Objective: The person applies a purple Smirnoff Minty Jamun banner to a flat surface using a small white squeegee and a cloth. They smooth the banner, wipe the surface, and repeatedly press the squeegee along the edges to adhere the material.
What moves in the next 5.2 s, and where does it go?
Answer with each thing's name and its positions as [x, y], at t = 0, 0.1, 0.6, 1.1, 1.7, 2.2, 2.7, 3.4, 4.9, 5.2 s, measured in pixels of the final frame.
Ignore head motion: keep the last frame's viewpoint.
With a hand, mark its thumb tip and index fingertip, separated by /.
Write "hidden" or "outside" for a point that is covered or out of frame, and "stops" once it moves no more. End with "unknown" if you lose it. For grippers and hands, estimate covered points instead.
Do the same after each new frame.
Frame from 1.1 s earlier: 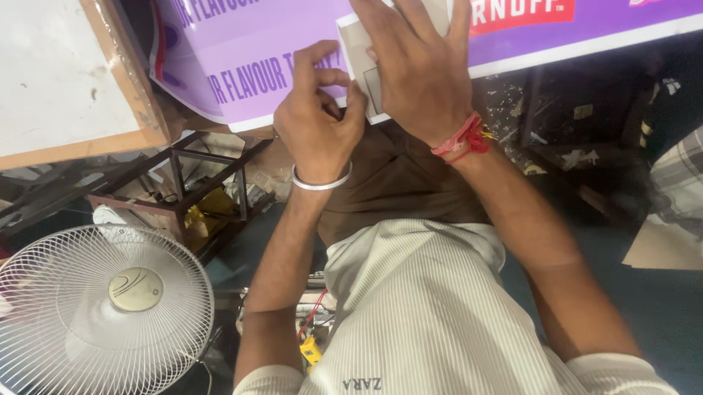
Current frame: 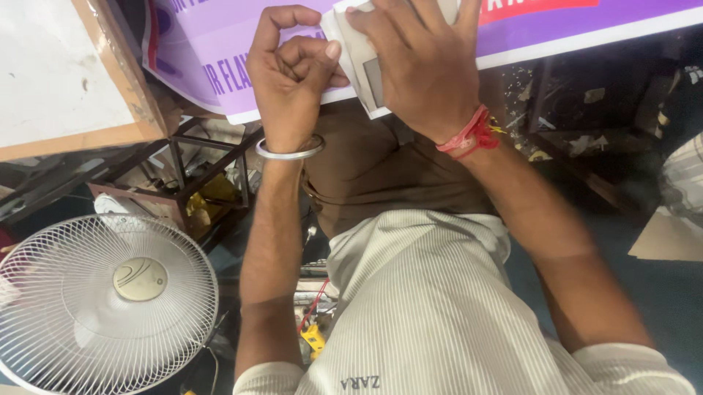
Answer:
left hand: [336, 42]/[313, 18] [341, 52]/[314, 17] [344, 57]/[318, 25] outside [342, 95]/[362, 78] [362, 94]/[372, 85] unknown
right hand: [394, 43]/[367, 23] [392, 44]/[369, 26] [398, 42]/[372, 22] [396, 33]/[370, 14] [390, 38]/[369, 18] [380, 42]/[371, 21] [392, 39]/[365, 27] [374, 50]/[354, 17] [379, 39]/[353, 14] [386, 39]/[352, 16]

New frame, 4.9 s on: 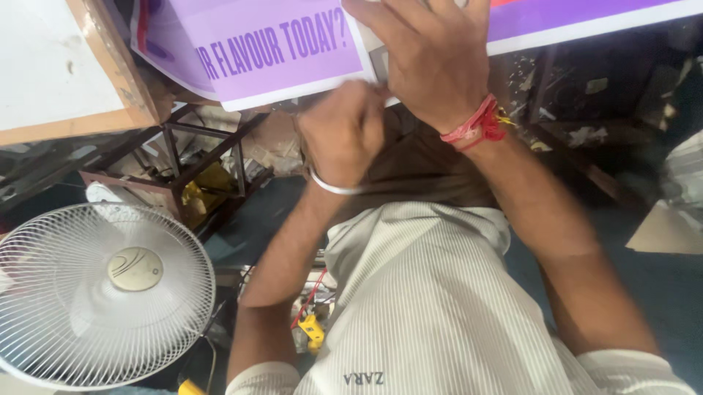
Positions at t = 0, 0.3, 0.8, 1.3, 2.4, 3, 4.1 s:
small white box lid: [404, 39] [405, 43] [409, 41] [409, 54] hidden hidden hidden
left hand: [374, 76]/[366, 94] [366, 53]/[365, 59] [334, 71]/[322, 54] [395, 167]/[374, 112] outside outside outside
right hand: [384, 28]/[357, 1] [391, 28]/[355, 2] [396, 27]/outside [389, 32]/[356, 19] [328, 48]/outside [403, 162]/[401, 136] [432, 132]/[421, 132]

